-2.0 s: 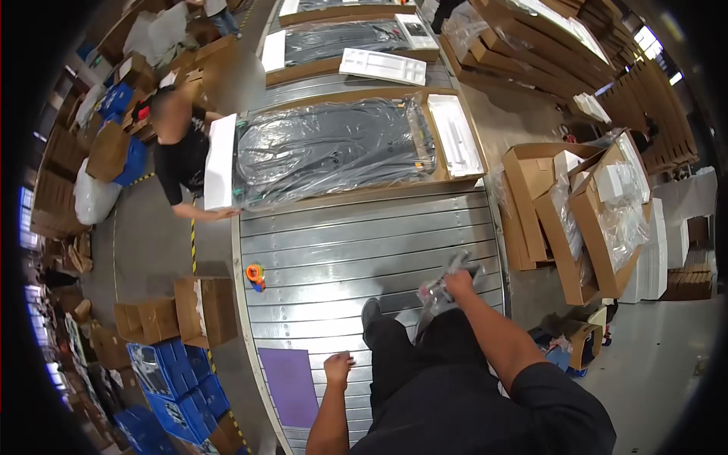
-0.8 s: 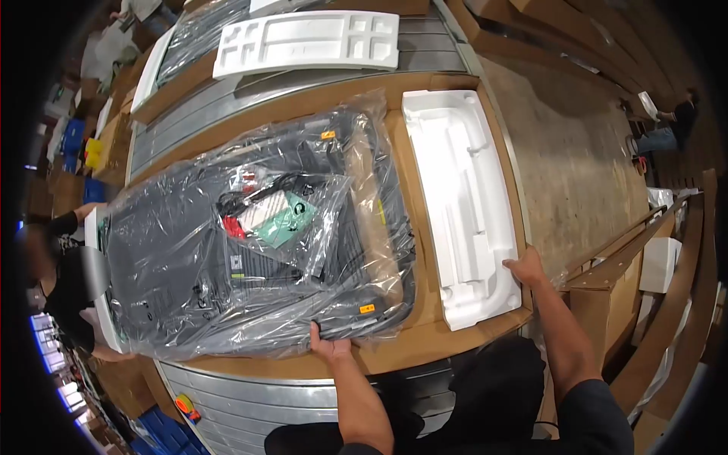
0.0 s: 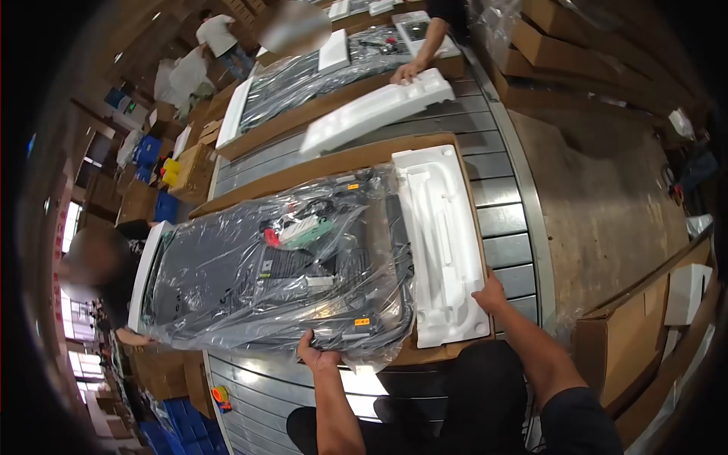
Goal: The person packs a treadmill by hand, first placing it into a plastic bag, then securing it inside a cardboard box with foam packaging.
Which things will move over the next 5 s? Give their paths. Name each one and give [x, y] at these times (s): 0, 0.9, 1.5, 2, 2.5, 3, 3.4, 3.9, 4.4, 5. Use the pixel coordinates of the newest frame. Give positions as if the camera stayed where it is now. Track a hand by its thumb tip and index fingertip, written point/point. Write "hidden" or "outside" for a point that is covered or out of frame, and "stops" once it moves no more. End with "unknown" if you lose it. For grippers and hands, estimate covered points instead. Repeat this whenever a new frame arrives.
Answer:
plastic-wrapped folded treadmill: [276, 267] [303, 264] [314, 277] [318, 277] [314, 275] [300, 272] stops
long cardboard box tray: [341, 250] [324, 275] stops
left hand: [310, 330]/[314, 322] [373, 342]/[378, 331] [349, 322]/[345, 337] [354, 321]/[350, 346] [355, 321]/[353, 337] [292, 453]/outside outside outside outside [169, 382]/[173, 384]
right hand: [475, 293]/[492, 265] [511, 207]/[500, 207] [429, 272]/[439, 253] [427, 272]/[435, 253] [432, 275]/[437, 251] [323, 454]/[328, 438] [312, 386]/[325, 365] [257, 409]/[266, 404] [149, 419]/[156, 408] [196, 343]/[204, 346]

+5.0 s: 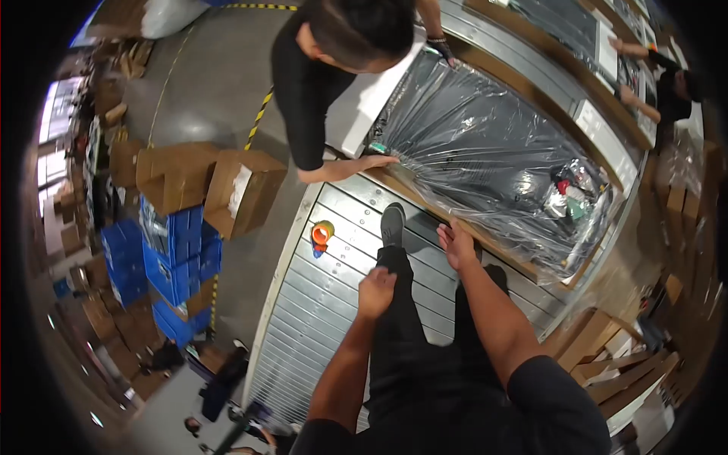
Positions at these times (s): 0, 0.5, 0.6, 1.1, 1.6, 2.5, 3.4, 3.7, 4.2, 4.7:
plastic-wrapped folded treadmill: [491, 165] [470, 149] [469, 148] [465, 148] [471, 148] [467, 154] [486, 158] [501, 160] stops
white foam end cap: [373, 100] [373, 100] [373, 100] [373, 100] [373, 87] [375, 104] [390, 90] stops
left hand: [396, 275]/[388, 273] [428, 172]/[429, 168] [428, 174]/[427, 167] [428, 176]/[422, 169] [357, 110]/[338, 98] [352, 116]/[333, 117] [380, 131]/[370, 115] [403, 154]/[392, 141] [301, 310]/[300, 309] [398, 392]/[396, 392]
right hand: [455, 221]/[448, 221] [485, 204]/[475, 195] [483, 203]/[473, 196] [484, 201]/[478, 190] [481, 202]/[477, 195] [483, 204]/[479, 198] [460, 191]/[457, 196] [443, 195]/[443, 197] [490, 279]/[489, 276] [438, 347]/[443, 332]

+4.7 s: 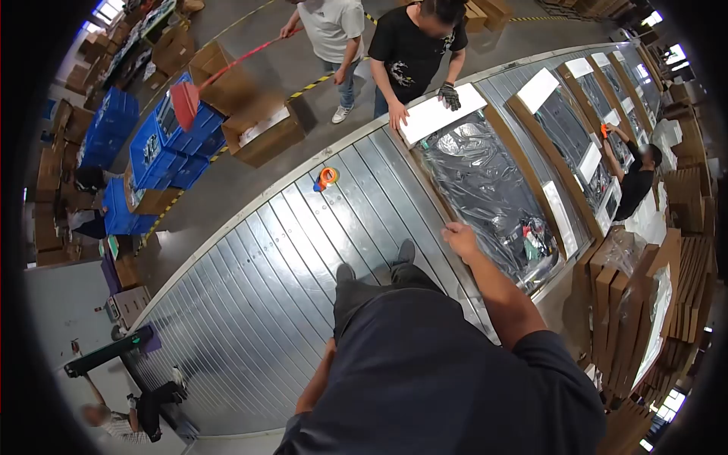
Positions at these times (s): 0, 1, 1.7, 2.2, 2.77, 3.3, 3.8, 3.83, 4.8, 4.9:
plastic-wrapped folded treadmill: [489, 193] [489, 193] [489, 193] [489, 193] [476, 165] [478, 154] [476, 153] [476, 153] [496, 177] [495, 177]
left hand: [343, 338]/[339, 340] [313, 326]/[313, 330] [424, 195]/[418, 195] [413, 153]/[412, 146] [411, 166]/[406, 158] stops
right hand: [444, 231]/[447, 227] [417, 299]/[426, 293] [442, 196]/[445, 196] [439, 183]/[439, 182] [438, 181]/[439, 179] [445, 172]/[447, 169] stops

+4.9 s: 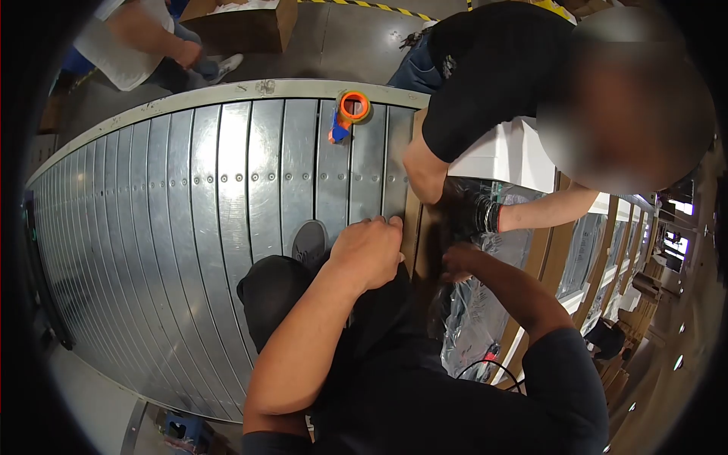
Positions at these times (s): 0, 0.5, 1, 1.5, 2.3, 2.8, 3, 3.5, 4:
plastic-wrapped folded treadmill: [487, 298] [488, 252] [470, 268] [474, 284] stops
left hand: [396, 257]/[387, 233] [391, 261]/[380, 238] [415, 271]/[416, 236] [421, 274]/[423, 239] outside outside outside outside outside
right hand: [447, 277]/[454, 267] [442, 272]/[448, 262] [436, 255]/[434, 249] [423, 258]/[423, 254] outside outside outside outside outside

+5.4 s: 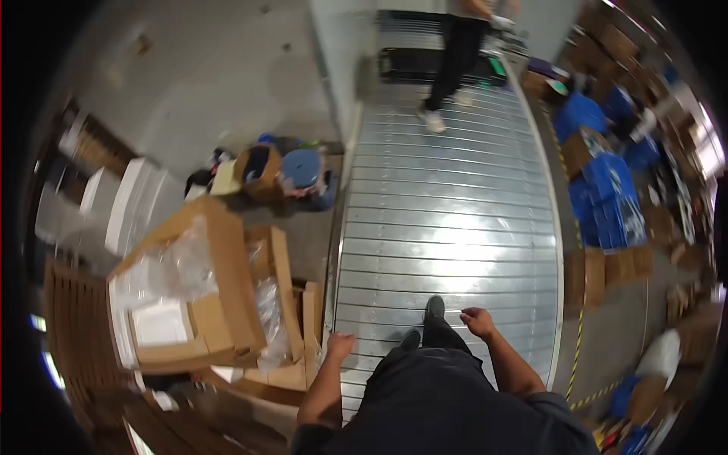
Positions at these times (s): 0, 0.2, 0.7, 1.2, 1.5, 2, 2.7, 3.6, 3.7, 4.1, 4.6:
clear plastic bag: [188, 256] [188, 256] [188, 256] [188, 256] [188, 256] [192, 241] [152, 263] [161, 235] [165, 230] [193, 254] [152, 229]
left hand: [355, 337]/[353, 340] [355, 331]/[351, 337] [225, 276]/[225, 282] [186, 267]/[188, 266] [185, 256]/[184, 249] [200, 247]/[202, 251] [171, 272]/[165, 264] [171, 249]/[174, 254] [177, 241]/[182, 244] [183, 354]/[182, 352] [125, 271]/[131, 272]
right hand: [464, 316]/[464, 314] [463, 295]/[463, 299] [365, 173]/[364, 174] [290, 197]/[294, 196] [198, 196]/[200, 197] [218, 203]/[221, 204] [161, 220]/[158, 221] [177, 243]/[178, 239] [179, 242]/[180, 236] [207, 169]/[208, 168] [152, 239]/[134, 238]

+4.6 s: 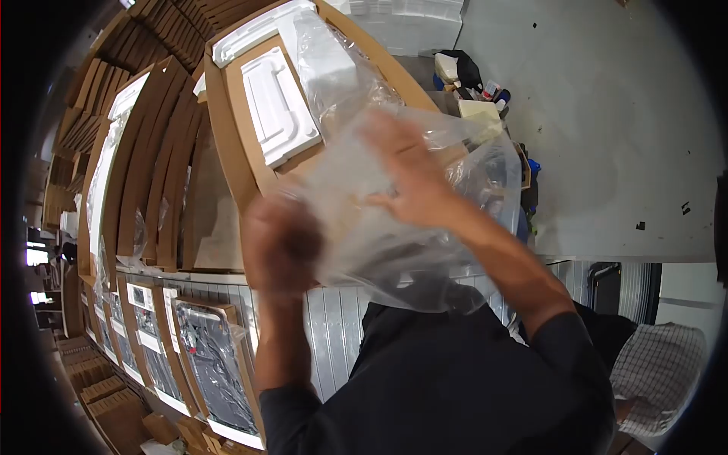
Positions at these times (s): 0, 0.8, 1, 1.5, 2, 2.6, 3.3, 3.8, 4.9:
clear plastic bag: [409, 210] [357, 172] [291, 114] [376, 167] [289, 280] outside outside outside outside
cardboard box tray with foam inserts: [318, 119] [318, 119] [318, 119] [341, 128] [293, 188] [303, 413] outside outside outside
left hand: [282, 206]/[291, 222] [259, 142]/[268, 140] [274, 79]/[279, 72] [422, 208]/[423, 194] [380, 343]/[376, 332] outside outside outside outside
right hand: [386, 180]/[374, 131] [435, 211]/[451, 175] [496, 278]/[503, 268] [486, 320]/[489, 314] [430, 227]/[405, 232] [364, 388]/[354, 371] outside outside outside/[394, 446]

